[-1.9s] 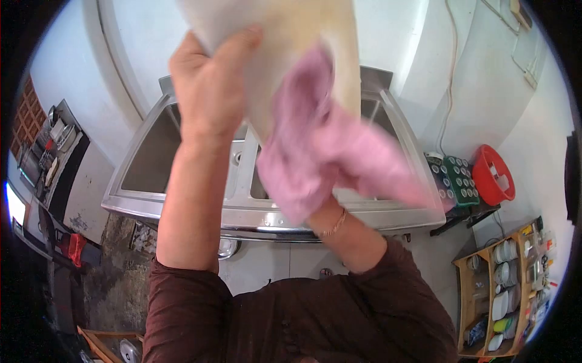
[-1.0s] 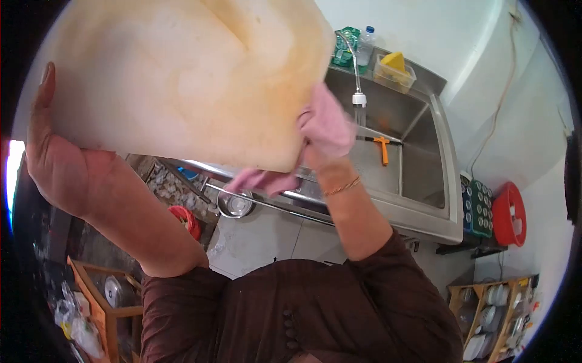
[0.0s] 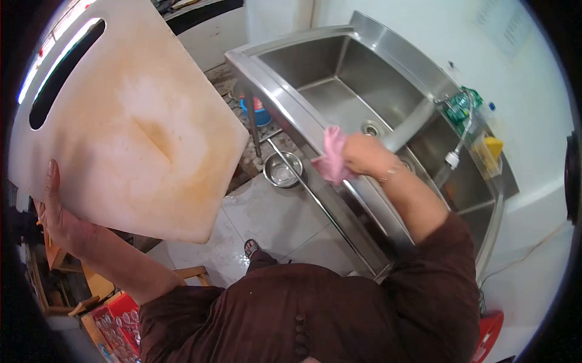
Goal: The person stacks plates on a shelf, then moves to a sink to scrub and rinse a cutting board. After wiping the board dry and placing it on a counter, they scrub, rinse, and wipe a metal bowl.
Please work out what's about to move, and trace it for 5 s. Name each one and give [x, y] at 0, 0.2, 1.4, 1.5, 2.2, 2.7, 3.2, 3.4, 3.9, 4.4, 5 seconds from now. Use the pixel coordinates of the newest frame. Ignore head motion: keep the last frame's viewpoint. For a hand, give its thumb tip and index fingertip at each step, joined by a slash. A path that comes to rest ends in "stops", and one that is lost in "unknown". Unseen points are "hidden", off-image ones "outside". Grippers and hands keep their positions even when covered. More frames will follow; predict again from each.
white cutting board: [132, 132] [119, 128] [114, 135] [112, 135] [107, 102] [126, 69] [148, 46] [154, 39] [155, 28] [168, 28] [195, 2]
pink cloth: [333, 156] [340, 154] [350, 152] stops
left hand: [52, 166]/[49, 153] [51, 149]/[50, 140] [97, 125]/[92, 122] [95, 123]/[91, 120] [95, 93]/[93, 91] [116, 62]/[115, 59] [139, 38]/[139, 36] [145, 32]/[146, 29] [145, 26]/[147, 23] [159, 21]/[163, 20] [169, 24]/[170, 24]
right hand: [351, 165]/[354, 159] [358, 144]/[357, 146] [275, 106]/[276, 79] [270, 106]/[273, 79] [286, 108]/[291, 93] [290, 115]/[302, 98] [283, 115]/[298, 104] [312, 123]/[323, 115] [168, 39]/[182, 29] [174, 30]/[182, 26] outside

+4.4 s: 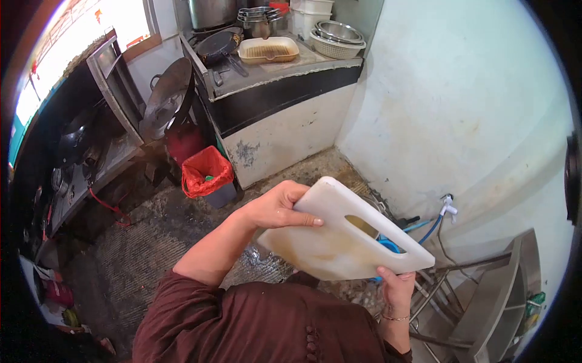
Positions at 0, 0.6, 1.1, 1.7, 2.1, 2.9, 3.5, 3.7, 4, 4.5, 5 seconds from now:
white cutting board: [341, 234] [392, 128] [362, 39] [316, 13] [315, 11] [305, 15] [308, 17] stops
left hand: [321, 219]/[328, 208] [274, 140]/[274, 135] [262, 54]/[260, 52] [270, 58]/[265, 56] [274, 57]/[269, 56] [278, 56]/[272, 54] [281, 57]/[277, 51] [282, 55]/[279, 46] [279, 58]/[278, 53] [204, 27]/[216, 11] [182, 60]/[184, 54]
right hand: [378, 267]/[393, 247] [426, 146]/[430, 139] [404, 49]/[409, 54] [334, 10]/[336, 11] [330, 4]/[332, 6] [317, 2]/[320, 5] [318, 16]/[325, 16] [319, 15]/[328, 12] [304, 110]/[305, 108] [306, 245]/[309, 250] [270, 301]/[272, 306]

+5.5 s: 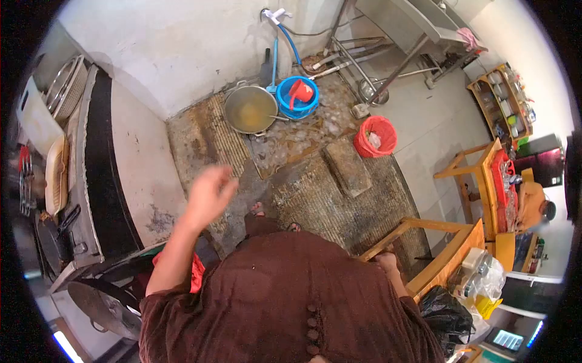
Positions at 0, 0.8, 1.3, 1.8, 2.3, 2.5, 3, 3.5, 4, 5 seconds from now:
left hand: [231, 191]/[225, 179] [249, 154]/[246, 158] [298, 183]/[296, 182] [316, 122]/[312, 125] [374, 82]/[368, 79] [449, 42]/[446, 31] [447, 32]/[433, 23] [444, 32]/[436, 22] [444, 32]/[439, 21] [434, 118]/[435, 118]
right hand: [375, 255]/[376, 256] [376, 242]/[377, 243] [401, 229]/[402, 232] [404, 231]/[403, 235] [432, 196]/[434, 202] [450, 180]/[449, 184] [456, 183]/[453, 185] [463, 159]/[462, 162] [452, 120]/[451, 122] [395, 98]/[394, 102]

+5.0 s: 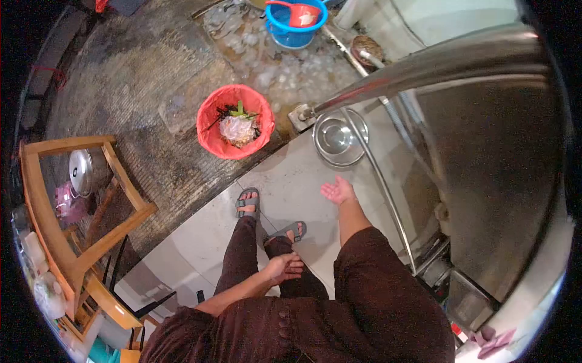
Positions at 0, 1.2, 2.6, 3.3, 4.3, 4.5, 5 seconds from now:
metal bowl: [340, 137] [308, 184] hidden [505, 323] [495, 269] [498, 269] [502, 273]
yellow sponge: hidden hidden [552, 247] [552, 247] [552, 247] [553, 246] [547, 226]
left hand: [295, 252]/[300, 257] [284, 240]/[278, 241] unknown
right hand: [334, 173]/[332, 178] [321, 207]/[320, 209] unknown

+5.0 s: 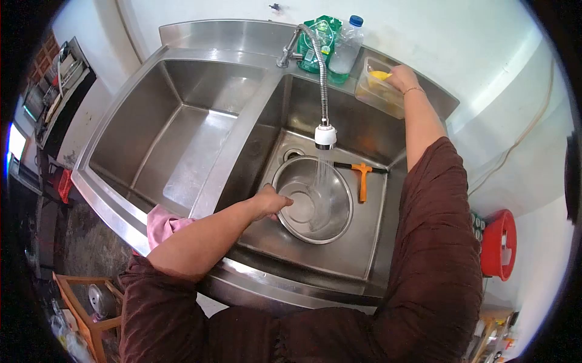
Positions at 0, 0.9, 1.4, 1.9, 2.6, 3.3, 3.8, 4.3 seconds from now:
metal bowl: [312, 199] [304, 205] [307, 205] [307, 204] [307, 202] [305, 200] [290, 223] [288, 207]
yellow sponge: [380, 75] [282, 220] [294, 193] [302, 180] [306, 183] [303, 198] [277, 206] [323, 215]
left hand: [292, 198]/[275, 194] [278, 199]/[270, 183] [279, 198]/[270, 183] [279, 197]/[273, 184] [281, 191]/[274, 183] [278, 171]/[274, 177] [269, 154]/[274, 177] [275, 184]/[272, 181]
right hand: [386, 79]/[392, 73] [279, 222]/[279, 211] [304, 177]/[309, 178] [300, 193]/[291, 176] [302, 189]/[302, 180] [301, 202]/[304, 191] [280, 203]/[281, 183] [321, 196]/[322, 193]

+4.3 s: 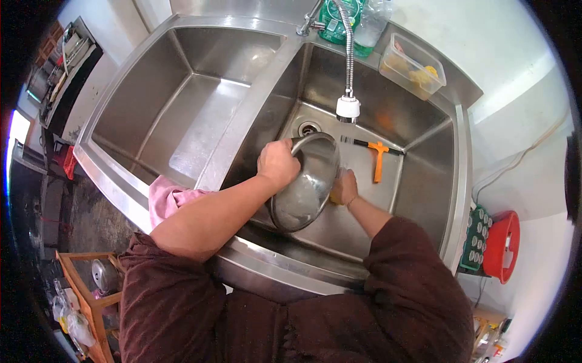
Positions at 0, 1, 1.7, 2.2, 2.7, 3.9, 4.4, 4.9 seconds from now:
metal bowl: [303, 181] [307, 178] [312, 185] [318, 185] [310, 178] [322, 176] [304, 161] [311, 163]
yellow sponge: [336, 192] [281, 202] [328, 191] [359, 163] [350, 159] [348, 144] [312, 206] [345, 152]
left hand: [291, 156]/[287, 152] [294, 139]/[278, 149] [300, 153]/[276, 143] [313, 150]/[297, 162] [278, 142]/[273, 156] [320, 143]/[306, 157] [288, 128]/[280, 139] [311, 144]/[302, 149]
right hand: [336, 173]/[337, 170] [278, 162]/[268, 167] [325, 205]/[326, 188] [346, 166]/[364, 147] [342, 154]/[349, 153] [341, 135]/[339, 136] [321, 190]/[305, 192] [337, 150]/[342, 146]

